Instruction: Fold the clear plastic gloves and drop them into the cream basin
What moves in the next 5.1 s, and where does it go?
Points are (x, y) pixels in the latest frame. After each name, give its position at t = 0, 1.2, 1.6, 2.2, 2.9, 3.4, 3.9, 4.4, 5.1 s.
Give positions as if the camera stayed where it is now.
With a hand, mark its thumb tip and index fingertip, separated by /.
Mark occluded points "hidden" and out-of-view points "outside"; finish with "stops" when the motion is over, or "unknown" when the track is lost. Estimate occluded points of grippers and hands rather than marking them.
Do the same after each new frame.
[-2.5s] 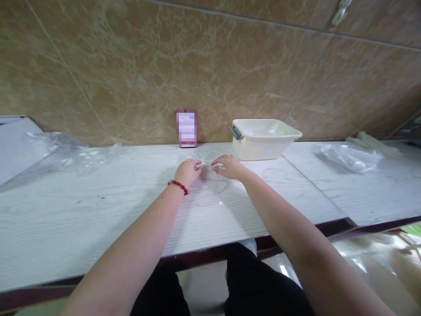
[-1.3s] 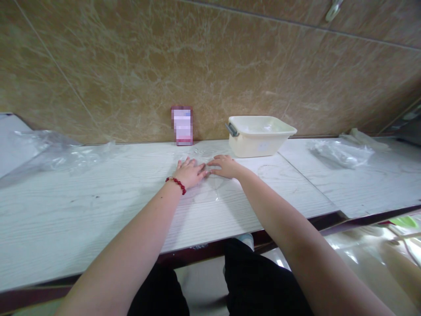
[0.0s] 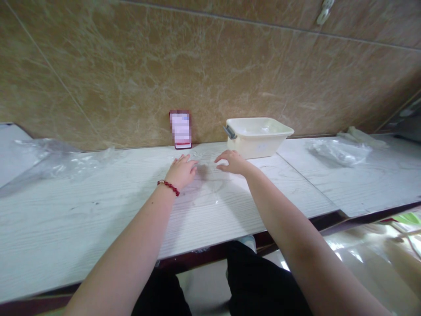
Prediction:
clear plastic glove: (203, 178) (203, 178) (198, 178) (197, 177) (197, 175) (195, 175) (194, 179) stops
left hand: (196, 168)/(197, 163) (195, 206)/(199, 196) unknown
right hand: (217, 168)/(215, 162) (212, 173)/(209, 174) (211, 173)/(208, 175) (211, 197)/(197, 181) (207, 178)/(206, 179) (212, 194)/(198, 177) (210, 190)/(201, 190) (208, 178)/(201, 178) (206, 172)/(203, 178)

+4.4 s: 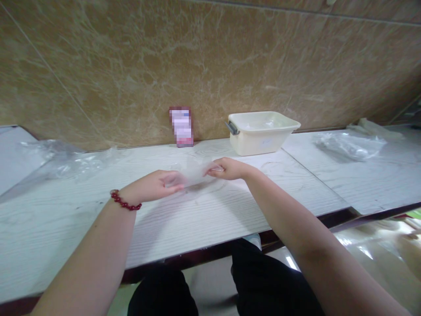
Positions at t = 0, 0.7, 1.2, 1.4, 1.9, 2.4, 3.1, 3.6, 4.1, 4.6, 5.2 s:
left hand: (184, 189)/(188, 182) (185, 179)/(183, 182) (182, 175)/(183, 183) (183, 174)/(183, 180) (178, 175)/(174, 179) (175, 174)/(171, 178) (174, 172)/(172, 173) (168, 172)/(164, 164) unknown
right hand: (210, 176)/(204, 176) (208, 170)/(206, 176) (207, 167)/(210, 171) (208, 168)/(212, 170) (209, 169)/(211, 170) (210, 169)/(213, 169) (209, 169)/(210, 168) (209, 169)/(209, 163) (208, 169)/(205, 165) stops

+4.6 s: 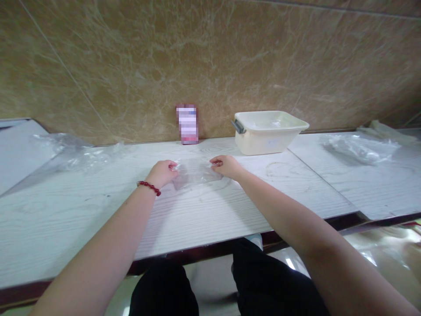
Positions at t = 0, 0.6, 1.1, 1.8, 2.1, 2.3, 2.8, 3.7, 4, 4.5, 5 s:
left hand: (178, 173)/(177, 168) (199, 177)/(195, 163) (201, 181)/(197, 164) unknown
right hand: (212, 168)/(210, 164) (213, 170)/(211, 164) (218, 169)/(214, 167) (219, 164)/(217, 162) (198, 168)/(194, 161) (201, 172)/(199, 162) (205, 168)/(208, 158) (214, 166)/(213, 158) (213, 168)/(214, 159) (218, 165)/(220, 151) (223, 180)/(219, 180)

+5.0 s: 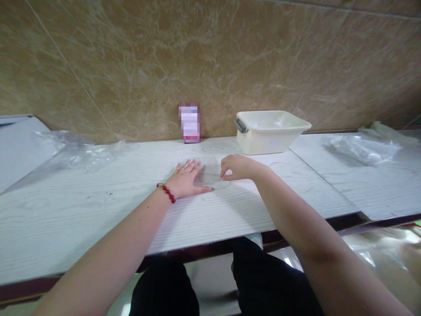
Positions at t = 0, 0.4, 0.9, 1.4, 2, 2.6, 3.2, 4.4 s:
clear plastic glove: (204, 173) (202, 174) (206, 173) (207, 171) (206, 155) (207, 170) (209, 170) (211, 168)
left hand: (209, 189)/(201, 164) (194, 194)/(189, 168) (205, 189)/(202, 167) (206, 180)/(209, 170) (190, 152)/(200, 150) (190, 160)/(198, 155) (194, 168)/(199, 155) (196, 164)/(195, 162)
right hand: (225, 179)/(221, 179) (224, 180)/(223, 181) (224, 177)/(222, 178) (223, 175)/(220, 175) (227, 138)/(221, 137) (215, 157)/(212, 159) (216, 162)/(213, 160) (220, 157)/(219, 156)

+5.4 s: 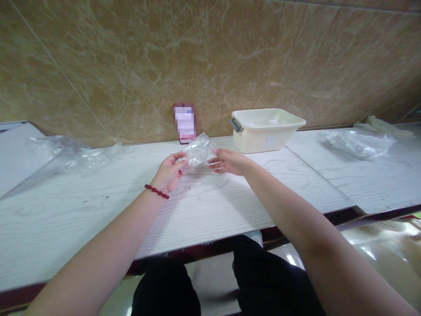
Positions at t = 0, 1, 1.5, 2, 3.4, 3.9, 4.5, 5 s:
clear plastic glove: (199, 153) (198, 158) (203, 159) (204, 170) (201, 174) (190, 151) (196, 150) (196, 150)
left hand: (189, 161)/(184, 156) (193, 166)/(189, 157) (195, 170)/(194, 157) (195, 176)/(195, 163) (199, 180)/(193, 166) (190, 163)/(179, 145) (195, 161)/(181, 142) (196, 163)/(181, 143)
right hand: (214, 151)/(213, 155) (212, 157)/(213, 159) (214, 157)/(215, 157) (216, 169)/(218, 165) (206, 171)/(206, 161) (210, 153)/(206, 158) (204, 159)/(203, 161) (204, 157)/(205, 158)

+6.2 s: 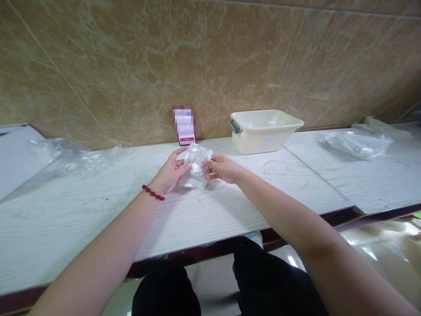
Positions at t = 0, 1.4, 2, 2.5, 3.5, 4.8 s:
clear plastic glove: (196, 166) (200, 170) (203, 173) (201, 174) (201, 175) (236, 108)
left hand: (193, 165)/(187, 148) (197, 171)/(196, 156) (198, 173)/(199, 158) (200, 173)/(200, 158) (201, 179)/(202, 157) (193, 166)/(188, 153)
right hand: (203, 163)/(202, 163) (208, 160)/(209, 159) (205, 160)/(207, 161) (204, 159)/(205, 160) (204, 166)/(208, 166) (244, 106)/(247, 105)

